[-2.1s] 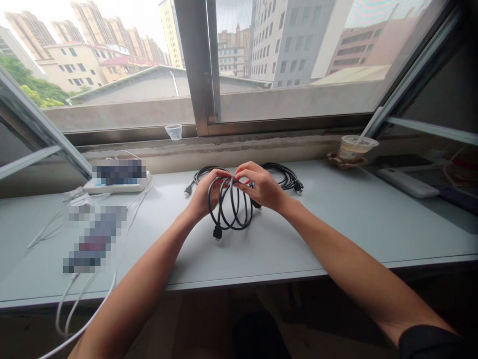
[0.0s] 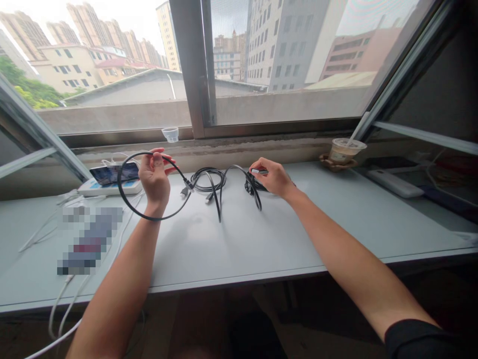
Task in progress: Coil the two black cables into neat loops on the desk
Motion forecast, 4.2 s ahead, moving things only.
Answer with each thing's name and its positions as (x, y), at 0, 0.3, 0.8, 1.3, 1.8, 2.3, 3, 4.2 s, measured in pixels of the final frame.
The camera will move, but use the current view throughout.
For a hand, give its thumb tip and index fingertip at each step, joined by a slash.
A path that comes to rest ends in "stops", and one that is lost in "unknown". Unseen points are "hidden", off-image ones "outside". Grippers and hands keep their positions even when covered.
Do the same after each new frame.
black HDMI cable: (196, 191) (208, 194) (216, 205) (219, 195) (222, 196) (222, 188) (231, 203) (215, 193)
left hand: (156, 151)/(163, 151) (193, 159)/(194, 162) (224, 199)/(224, 181) (222, 186)/(220, 166) (212, 181)/(209, 161) (194, 164)/(205, 182) (211, 191)/(223, 184) (207, 172)/(209, 169)
right hand: (253, 173)/(253, 172) (242, 185)/(235, 187) (231, 199)/(221, 202) (227, 198)/(233, 201) (242, 187)/(245, 190) (247, 184)/(244, 171) (234, 175)/(226, 176) (230, 184)/(232, 180)

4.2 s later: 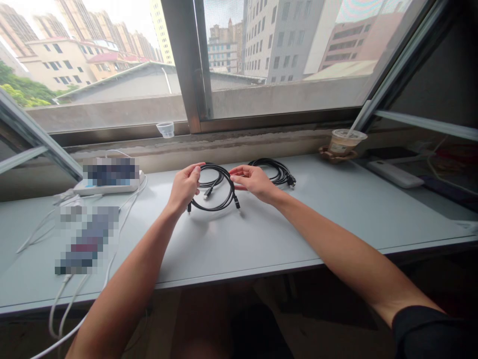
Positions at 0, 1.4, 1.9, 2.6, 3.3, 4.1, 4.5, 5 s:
black HDMI cable: (212, 188) hidden (204, 171) (197, 168) stops
black HDMI cable: (270, 171) (266, 169) (263, 160) (217, 193) (206, 186) (199, 182) (198, 187) (199, 186)
right hand: (228, 180)/(229, 176) (276, 162)/(270, 154) (274, 148)/(266, 142) (225, 177)/(222, 172) (244, 170)/(231, 160) (269, 158)/(269, 161) (256, 156)/(257, 152) (249, 165)/(258, 165)

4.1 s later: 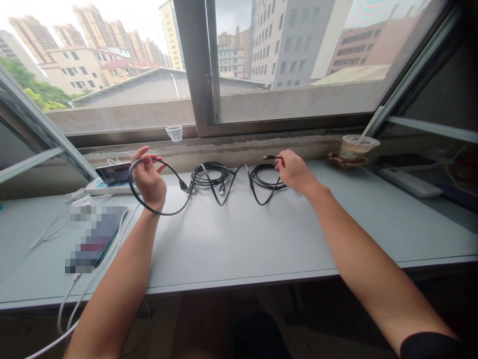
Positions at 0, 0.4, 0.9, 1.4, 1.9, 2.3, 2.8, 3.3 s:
black HDMI cable: (209, 185) (209, 191) (210, 191) (216, 197) (231, 212) (231, 208) (218, 197) (221, 171)
left hand: (145, 154)/(149, 149) (168, 158)/(165, 152) (174, 160)/(172, 157) (185, 161)/(184, 165) (236, 206)/(232, 184) (231, 202)/(229, 175) (228, 186)/(225, 163) (191, 164)/(201, 171)
right hand: (277, 163)/(277, 165) (264, 160)/(265, 156) (257, 169)/(266, 170) (246, 185)/(248, 189) (237, 203)/(231, 206) (226, 213)/(228, 207) (241, 193)/(246, 198) (254, 172)/(257, 167)

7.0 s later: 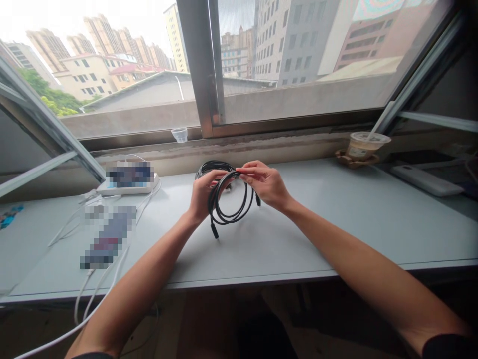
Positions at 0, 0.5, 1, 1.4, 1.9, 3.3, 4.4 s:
black HDMI cable: (231, 197) (230, 197) (238, 193) (234, 190) (225, 189) (219, 192) (229, 206)
left hand: (232, 182)/(230, 179) (214, 177)/(208, 177) (206, 170)/(208, 168) (180, 162)/(186, 162) (179, 163)/(178, 159) (184, 162)/(185, 160) (237, 192)/(235, 180)
right hand: (241, 178)/(235, 171) (259, 175)/(243, 169) (266, 172)/(254, 171) (276, 171)/(269, 170) (277, 163)/(274, 157) (264, 168)/(263, 164) (234, 206)/(237, 209)

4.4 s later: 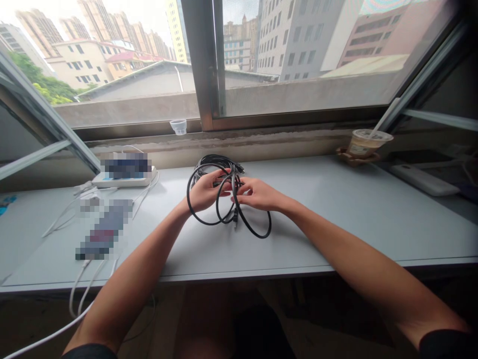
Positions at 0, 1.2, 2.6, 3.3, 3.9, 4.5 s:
black HDMI cable: (228, 200) (234, 176) (229, 190) (229, 190) (229, 197) (233, 183)
left hand: (237, 187)/(235, 175) (222, 180)/(215, 176) (213, 169)/(220, 165) (219, 168)/(224, 169) (226, 172)/(230, 170) (216, 166)/(222, 167)
right hand: (233, 201)/(236, 204) (248, 172)/(248, 150) (243, 170)/(235, 168) (246, 175)/(246, 172) (233, 173)/(228, 170) (246, 165)/(242, 163)

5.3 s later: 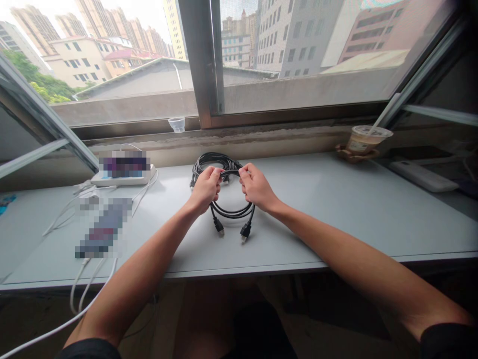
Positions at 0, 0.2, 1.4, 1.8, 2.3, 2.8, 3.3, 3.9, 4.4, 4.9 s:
black HDMI cable: (214, 163) (214, 163) (218, 161) (236, 186) (234, 192) (224, 186) (225, 183) (233, 201) (233, 204) (230, 207)
black HDMI cable: (232, 194) (236, 192) (279, 167) stops
left hand: (223, 168)/(224, 174) (222, 170)/(225, 174) (215, 153)/(217, 150) (230, 169)/(240, 165) (236, 182)/(238, 175) (213, 165)/(212, 165) (200, 156)/(204, 153) (235, 183)/(246, 168) (239, 190)/(235, 193) (234, 187)/(231, 193)
right hand: (235, 167)/(242, 177) (238, 164)/(247, 172) (260, 154)/(256, 148) (239, 174)/(237, 167) (238, 176)/(234, 170) (255, 167)/(244, 160) (268, 164)/(250, 157) (245, 171)/(248, 173) (247, 175)/(248, 179) (245, 183)/(240, 183)

